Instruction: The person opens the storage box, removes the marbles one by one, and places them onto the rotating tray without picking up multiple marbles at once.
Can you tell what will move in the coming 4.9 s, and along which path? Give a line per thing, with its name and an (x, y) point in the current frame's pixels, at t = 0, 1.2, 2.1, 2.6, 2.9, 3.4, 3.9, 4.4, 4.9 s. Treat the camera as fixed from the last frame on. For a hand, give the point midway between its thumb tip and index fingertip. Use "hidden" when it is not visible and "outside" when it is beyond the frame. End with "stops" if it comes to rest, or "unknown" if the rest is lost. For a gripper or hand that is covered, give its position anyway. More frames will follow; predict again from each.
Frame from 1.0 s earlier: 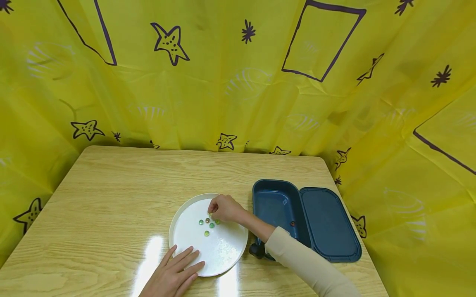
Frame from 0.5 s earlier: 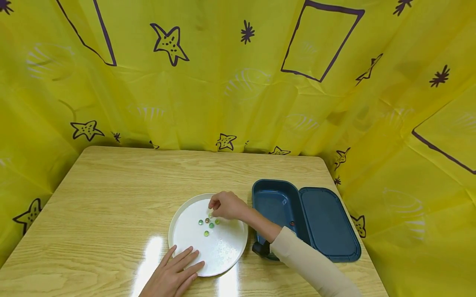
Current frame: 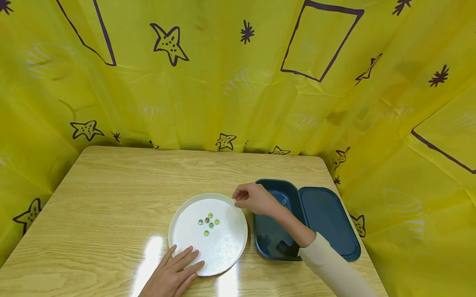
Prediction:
red glass marble: hidden hidden hidden hidden hidden (268, 200) (252, 195) (233, 196) (215, 205)
right hand: (238, 203) (289, 216) (289, 216) (289, 213) (287, 209) (271, 200) (254, 196) (236, 199) (217, 208)

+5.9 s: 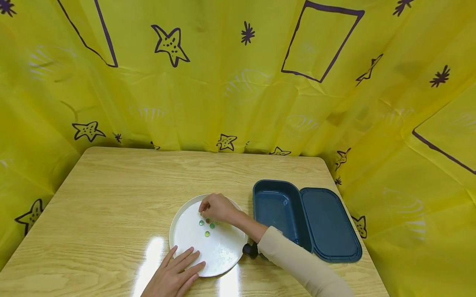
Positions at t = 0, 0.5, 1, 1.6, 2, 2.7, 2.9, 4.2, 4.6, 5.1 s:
right hand: (205, 216) (206, 217) (206, 214) (228, 205) (257, 214) (284, 231) (291, 232) unknown

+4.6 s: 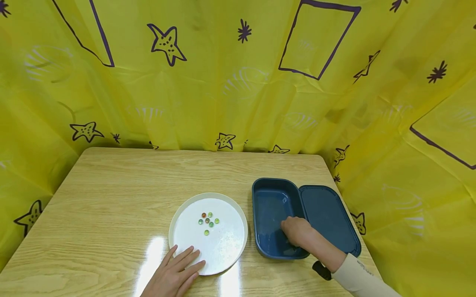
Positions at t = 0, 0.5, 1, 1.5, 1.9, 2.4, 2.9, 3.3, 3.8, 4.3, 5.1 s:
blue glass marble: hidden hidden hidden (262, 208) (243, 206) (226, 206) (217, 211) (216, 214) stops

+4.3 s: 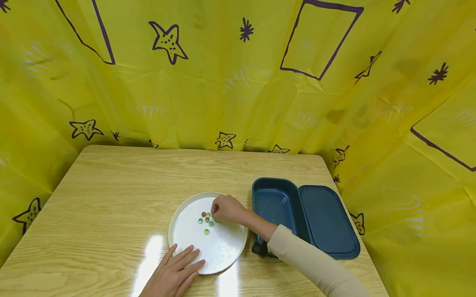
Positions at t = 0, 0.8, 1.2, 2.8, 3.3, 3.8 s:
right hand: (217, 217) (222, 211) (244, 205) unknown

